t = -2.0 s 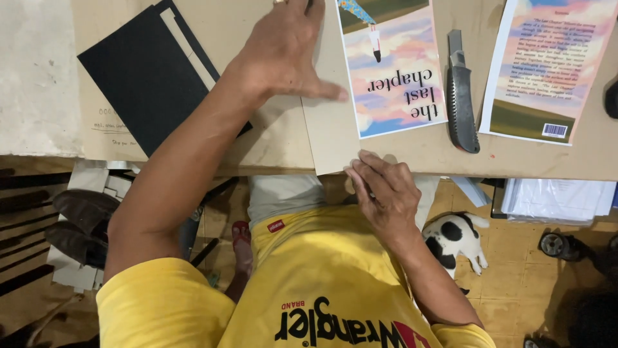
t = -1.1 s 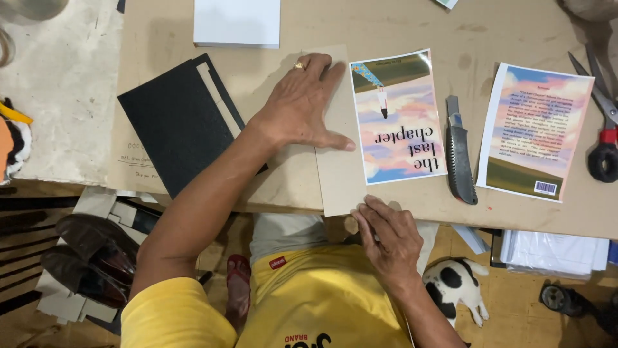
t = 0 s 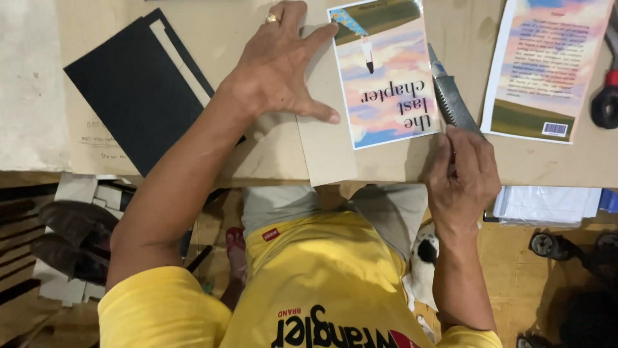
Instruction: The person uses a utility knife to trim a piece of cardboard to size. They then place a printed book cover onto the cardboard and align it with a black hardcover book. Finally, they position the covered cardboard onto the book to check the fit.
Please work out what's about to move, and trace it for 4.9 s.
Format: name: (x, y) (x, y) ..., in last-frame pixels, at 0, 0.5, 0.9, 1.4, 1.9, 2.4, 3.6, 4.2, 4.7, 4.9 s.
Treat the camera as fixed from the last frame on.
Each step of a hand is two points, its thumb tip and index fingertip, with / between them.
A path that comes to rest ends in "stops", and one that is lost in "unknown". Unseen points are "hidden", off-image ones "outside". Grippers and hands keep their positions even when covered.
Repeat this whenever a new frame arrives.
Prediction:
black utility knife: (453, 100) (455, 101) (455, 101) (455, 101) (455, 101) (455, 101) (455, 101) (445, 90) (474, 130) (447, 157)
left hand: (336, 123)/(335, 25) (333, 132)/(319, 17) (333, 133)/(319, 18) (334, 131)/(321, 23) (333, 133)/(320, 23) (333, 133)/(320, 25) (335, 135)/(318, 16) (333, 137)/(318, 22) (342, 144)/(322, 21) (342, 145)/(322, 22)
right hand: (446, 134)/(448, 128) (439, 121)/(442, 114) (440, 121)/(439, 119) (440, 121)/(439, 120) (440, 121)/(438, 121) (439, 120)/(439, 119) (440, 123)/(439, 121) (445, 109)/(459, 87) (496, 146)/(480, 118) (439, 172)/(448, 142)

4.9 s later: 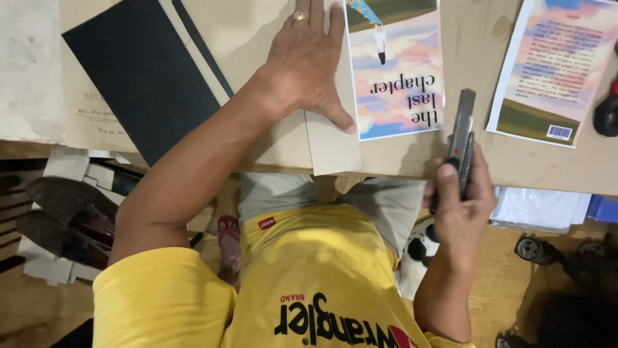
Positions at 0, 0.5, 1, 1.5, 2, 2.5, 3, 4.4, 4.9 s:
tan cardboard strip: (330, 85) (328, 70) (322, 65) (321, 64) (324, 69) (325, 70) stops
black utility knife: (458, 150) (393, 72) (356, 27) (353, 27) (352, 31) (355, 42) (356, 59) (370, 163) (397, 181)
left hand: (350, 133)/(339, 3) (354, 127)/(337, 4) (345, 124)/(335, 5) (339, 118)/(334, 4) (345, 121)/(339, 1) (341, 119)/(340, 3) (342, 110)/(340, 6) (349, 128)/(341, 6) (346, 124)/(338, 2)
right hand: (450, 164)/(460, 135) (389, 98)/(407, 59) (357, 43)/(366, 2) (354, 46)/(359, 8) (355, 56)/(363, 11) (357, 65)/(364, 23) (356, 85)/(365, 45) (369, 192)/(376, 150) (394, 199)/(409, 161)

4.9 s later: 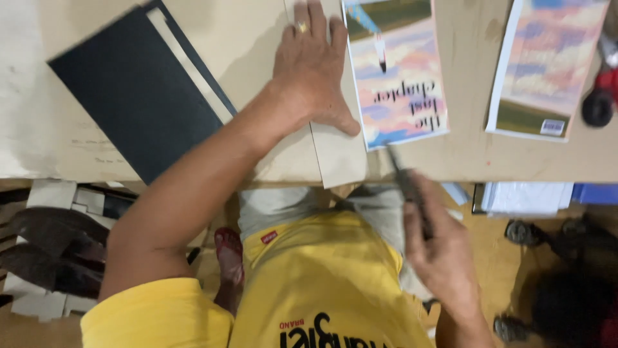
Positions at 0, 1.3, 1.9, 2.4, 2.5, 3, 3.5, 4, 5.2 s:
printed front cover sheet titled 'the last chapter': (396, 68) (475, 139) (479, 138) (484, 121) (473, 123) (452, 129) (452, 159) (427, 174) (284, 229)
tan cardboard strip: (328, 92) (328, 98) (261, 68) (254, 62) (254, 62) (277, 59) (388, 172) (407, 170) (407, 170)
black utility knife: (409, 191) (541, 179) (543, 189) (563, 167) (562, 162) (558, 146) (535, 156) outside (475, 39)
black hardcover book case: (143, 89) (143, 89) (143, 89) (143, 89) (143, 89) (143, 89) (143, 89) (143, 89) (245, 119)
thin white paper offcut: hidden hidden (362, 97) (351, 216) (316, 187) hidden hidden hidden hidden
left hand: (352, 137)/(336, 20) (341, 203)/(355, 148) (332, 191)/(327, 130) (346, 231)/(357, 229) (318, 211)/(334, 202) (295, 114)/(260, 48) (412, 199)/(416, 89) (379, 183)/(371, 159) (280, 247)/(274, 242)
right hand: (409, 210)/(419, 171) (502, 180)/(511, 191) (504, 188)/(518, 191) (519, 175)/(536, 179) (516, 173)/(534, 175) (526, 158)/(533, 169) (509, 187)/(511, 159) (549, 131)/(542, 99) (313, 116)/(302, 103)

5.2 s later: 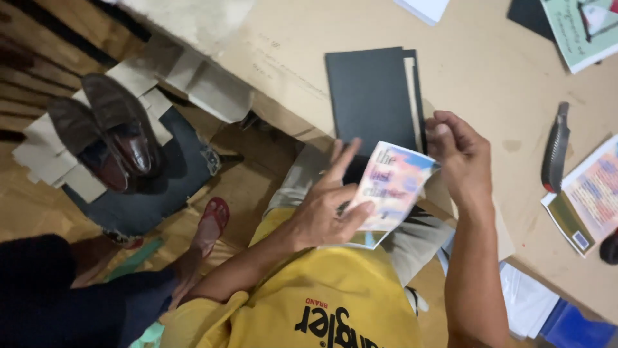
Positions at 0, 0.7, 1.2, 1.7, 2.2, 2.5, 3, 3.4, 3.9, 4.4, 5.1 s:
printed front cover sheet titled 'the last chapter': (386, 193) (397, 204) (393, 197) (361, 201) (405, 245) (403, 249) (433, 253) (434, 248) (354, 133) (358, 112) (470, 163)
tan cardboard strip: (478, 217) (478, 217) (478, 217) (478, 217) (478, 217) (478, 217) (478, 217) (478, 217) (478, 217) (526, 229) (595, 216)
black hardcover book case: (375, 104) (380, 110) (389, 106) (501, 120) (456, 147) (449, 141) (443, 99) (436, 103) (427, 108) stops
left hand: (369, 208)/(358, 204) (367, 214)/(358, 213) (367, 213)/(381, 205) (336, 200)/(346, 187) (382, 243)/(401, 230) (384, 244)/(367, 241) (419, 243)/(412, 233) (423, 239)/(415, 229) (338, 140)/(335, 145) (341, 125)/(334, 127) (450, 161)/(442, 173)
right hand: (440, 127)/(434, 115) (441, 123)/(438, 118) (426, 116)/(430, 121) (544, 165)/(521, 152) (514, 183)/(490, 156) (473, 174)/(492, 156) (501, 85)/(490, 71) unknown

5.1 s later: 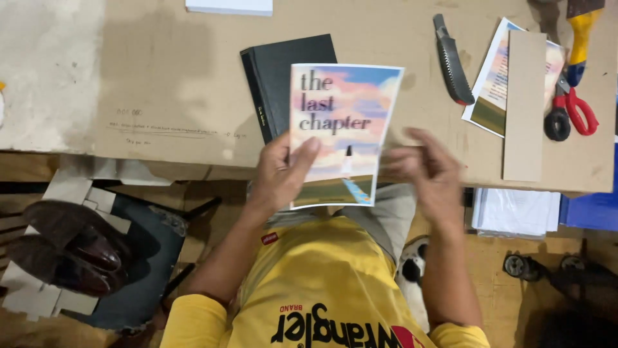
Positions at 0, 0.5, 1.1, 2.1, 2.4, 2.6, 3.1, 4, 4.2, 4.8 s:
printed front cover sheet titled 'the last chapter': (340, 135) (397, 133) (339, 114) (330, 112) (323, 115) (315, 116) (299, 114) stops
black hardcover book case: (285, 92) (321, 112) (329, 114) (308, 114) (303, 117) (301, 116) (303, 115) stops
left hand: (319, 144)/(323, 156) (315, 144)/(310, 118) (308, 134)/(301, 93) (278, 128)/(268, 89) (262, 135)/(268, 106) (265, 132)/(263, 101) (274, 149)/(264, 102) (274, 161)/(263, 104) (275, 160)/(264, 104) (275, 168)/(261, 104)
right hand: (406, 160)/(416, 131) (427, 146)/(428, 139) (372, 114)/(377, 99) (365, 112)/(369, 101) (353, 113)/(359, 102) (346, 111)/(350, 104) (333, 114)/(338, 108) (333, 122)/(333, 116) (333, 131)/(332, 124) (333, 134)/(330, 127)

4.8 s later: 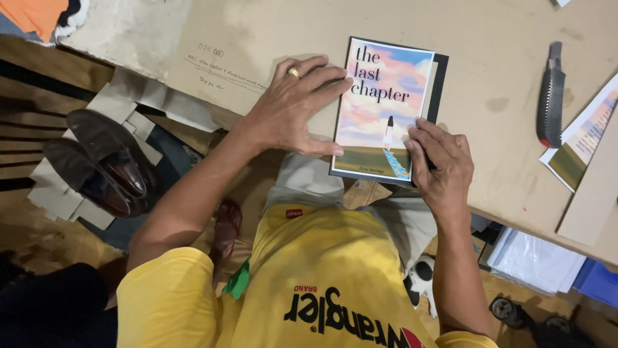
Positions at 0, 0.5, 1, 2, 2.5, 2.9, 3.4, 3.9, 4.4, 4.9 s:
right hand: (410, 139)/(409, 131) (411, 142)/(412, 132) (405, 181)/(410, 132) (403, 181)/(410, 135) (403, 179)/(411, 134) (432, 149)/(420, 123) (411, 141)/(406, 112) (451, 90)/(451, 62) (424, 77)/(434, 47) (398, 163)/(405, 124)

